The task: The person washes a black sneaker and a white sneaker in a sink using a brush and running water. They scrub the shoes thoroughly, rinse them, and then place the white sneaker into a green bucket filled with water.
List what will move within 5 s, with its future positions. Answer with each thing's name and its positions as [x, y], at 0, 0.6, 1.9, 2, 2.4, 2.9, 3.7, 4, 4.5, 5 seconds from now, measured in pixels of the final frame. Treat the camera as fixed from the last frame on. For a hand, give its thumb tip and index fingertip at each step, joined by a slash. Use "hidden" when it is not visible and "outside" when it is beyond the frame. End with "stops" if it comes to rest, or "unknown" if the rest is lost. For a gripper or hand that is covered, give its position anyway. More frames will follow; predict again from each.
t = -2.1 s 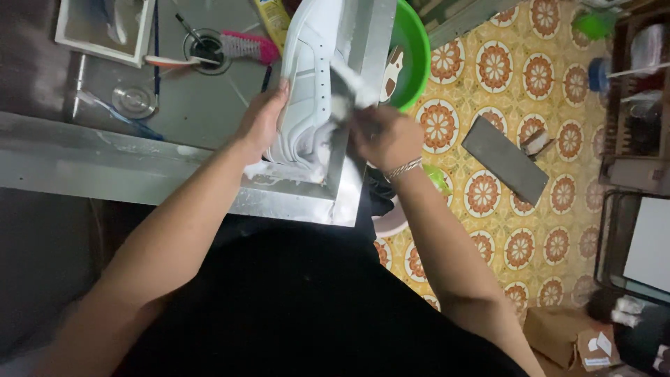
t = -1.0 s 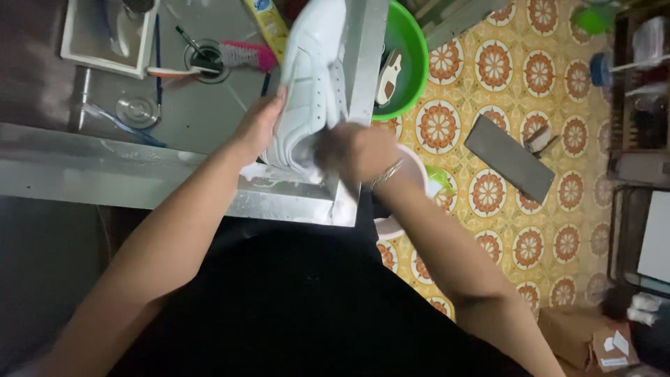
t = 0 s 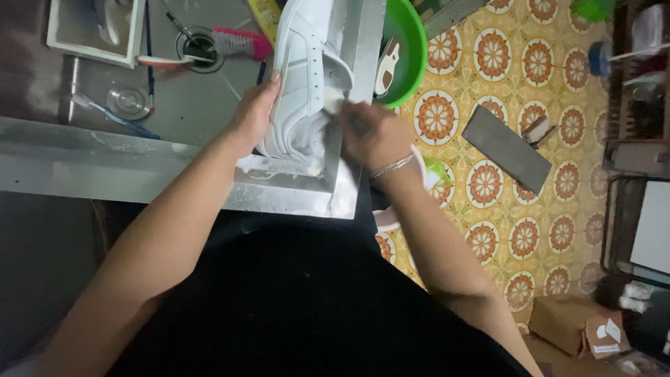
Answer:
white sneaker: [301, 82] [317, 76] [295, 75] [293, 74] [177, 80] [111, 173] [195, 181] [230, 159] [245, 192] [250, 183]
white scrub brush: [343, 111] [318, 159] [324, 124] [335, 98] [295, 113] [304, 120] [319, 133] [304, 146] [276, 174] [308, 148]
left hand: [276, 75]/[300, 90] [287, 82]/[296, 95] [279, 72]/[283, 83] [272, 71]/[278, 81] [117, 107]/[181, 71] [179, 213]/[74, 193] [246, 201]/[230, 191] [272, 179]/[273, 144] [273, 173]/[280, 144] [268, 172]/[274, 143]
right hand: [329, 130]/[333, 124] [322, 170]/[325, 165] [333, 112]/[329, 126] [347, 103]/[343, 117] [308, 129]/[306, 118] [270, 144]/[270, 139] [328, 149]/[327, 130] [308, 157]/[311, 142] [298, 178]/[298, 161] [306, 164]/[309, 148]

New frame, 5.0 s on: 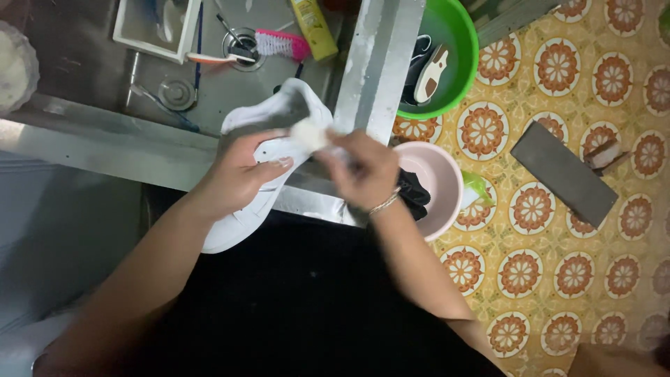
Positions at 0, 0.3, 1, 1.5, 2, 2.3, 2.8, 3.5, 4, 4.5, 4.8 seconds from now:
white sneaker: [267, 173] [267, 167] [269, 175] [273, 170] [272, 169] [272, 171] [273, 168] [273, 177] [277, 183] stops
white scrub brush: [322, 142] [328, 135] [289, 162] [299, 154] [320, 138] [321, 138] [272, 189] [300, 162] [328, 135] [356, 118] [353, 126]
left hand: [285, 164]/[294, 137] [284, 165]/[295, 137] [285, 159]/[301, 128] [273, 118]/[294, 115] [276, 123]/[300, 123] [280, 125]/[301, 126] [285, 127]/[301, 128] [292, 131]/[307, 132] [306, 161]/[316, 139] [307, 166]/[319, 140] [305, 167]/[317, 144]
right hand: [319, 159]/[323, 142] [325, 151]/[332, 137] [308, 163]/[312, 144] [298, 166]/[304, 152] [313, 158]/[318, 139] [320, 155]/[322, 138] [292, 181]/[290, 176] [317, 161]/[316, 157] [334, 143]/[336, 141] [353, 125]/[354, 123] [348, 133]/[349, 132]

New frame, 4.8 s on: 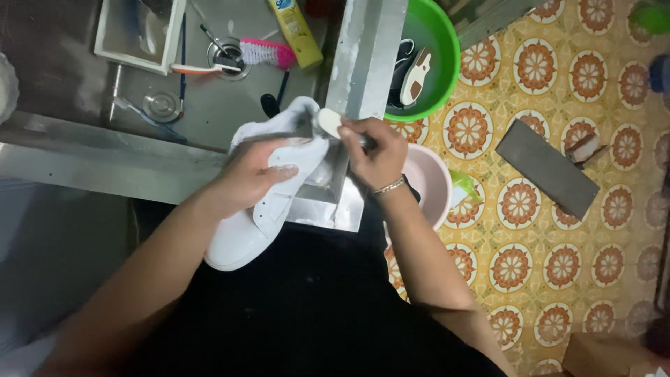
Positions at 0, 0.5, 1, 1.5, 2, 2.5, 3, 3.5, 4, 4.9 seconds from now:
white sneaker: [268, 188] [269, 155] [242, 154] [230, 162] [241, 154] [247, 158] [250, 168] [259, 160] [263, 159] [251, 155]
white scrub brush: [341, 129] [360, 104] [280, 173] [313, 147] [255, 192] [269, 183] [287, 151] [255, 198] [270, 170] [276, 156]
left hand: [295, 172]/[306, 149] [233, 186]/[267, 177] [262, 244]/[240, 215] [213, 232]/[212, 184] [238, 215]/[238, 194] [248, 213]/[250, 193] [249, 217]/[251, 199] [253, 215]/[253, 195] [258, 216]/[257, 194] [258, 207]/[253, 185]
right hand: [336, 137]/[337, 136] [367, 117]/[367, 114] [278, 186]/[285, 173] [309, 164]/[310, 147] [255, 197]/[259, 176] [258, 195]/[262, 174] [274, 172]/[279, 150] [263, 195]/[262, 179] [266, 183]/[269, 163] [272, 172]/[277, 153]

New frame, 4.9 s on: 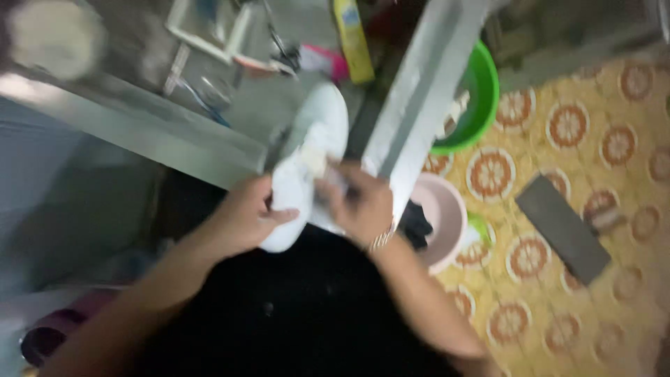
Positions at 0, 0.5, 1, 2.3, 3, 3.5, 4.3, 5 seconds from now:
white sneaker: [304, 162] [281, 132] [313, 91] [322, 72] [356, 66] [352, 45] [348, 46] [346, 49]
white scrub brush: [322, 168] [297, 147] [273, 128] stops
white shoelace: hidden outside outside outside [187, 29] [277, 84] stops
left hand: [299, 213]/[297, 191] [283, 170]/[282, 137] [150, 38]/[156, 24] outside [170, 14]/[161, 6] outside outside outside
right hand: [321, 184]/[330, 167] [331, 96]/[331, 90] [328, 63]/[316, 60] [341, 40]/[326, 39] [384, 40]/[367, 27] [377, 12]/[358, 8] [371, 11]/[354, 9] [369, 12]/[350, 10]

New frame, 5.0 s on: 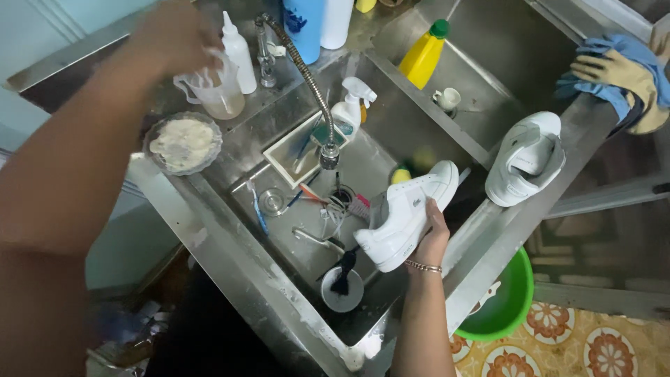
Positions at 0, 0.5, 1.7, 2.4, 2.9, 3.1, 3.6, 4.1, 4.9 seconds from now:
white sneaker: [406, 218] [413, 216] [369, 196] [373, 194] [371, 192] [369, 193] [344, 204] [347, 201] [354, 195]
white shoelace: [206, 75] [234, 80] hidden hidden hidden hidden hidden hidden hidden
left hand: [219, 69]/[219, 47] [161, 89]/[176, 64] [336, 155]/[334, 154] [348, 163]/[349, 167] [357, 159]/[359, 161] [359, 163]/[357, 163] [355, 164]/[361, 158] [363, 154]/[366, 142] [365, 159]/[356, 157]
right hand: [434, 202]/[418, 191] [441, 204]/[425, 191] [367, 191]/[402, 175] [375, 186]/[410, 176] [369, 187]/[407, 175] [365, 186]/[402, 174] [351, 195]/[377, 178] [351, 195]/[384, 178] [357, 188]/[390, 177]

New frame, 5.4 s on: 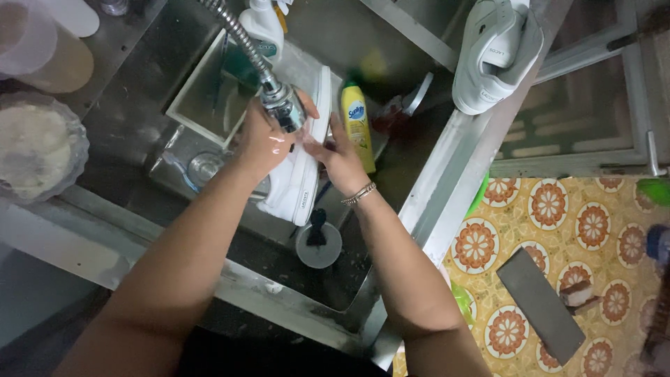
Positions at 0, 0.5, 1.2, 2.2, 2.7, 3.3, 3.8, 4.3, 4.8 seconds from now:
white sneaker: [298, 157] [299, 159] [302, 152] [286, 186] [294, 173] [302, 165] [308, 155] [311, 151] [316, 152]
flexible chrome faucet: [283, 105] [283, 105] [283, 105] [283, 105] [283, 105] [283, 105] [269, 101] [264, 100] [274, 111]
left hand: [309, 121]/[308, 112] [313, 112]/[308, 102] [316, 110]/[299, 110] [312, 109]/[305, 107] [314, 124]/[308, 117] [310, 129]/[291, 115] [302, 100]/[298, 104] [309, 108]/[294, 100] [270, 84]/[290, 95]
right hand: [308, 143]/[331, 114] [310, 143]/[329, 112] [312, 134]/[335, 104] [298, 172]/[320, 138] [309, 160]/[331, 131] [312, 153]/[337, 122] [319, 147]/[344, 121] [320, 145]/[348, 120] [324, 143]/[355, 115]

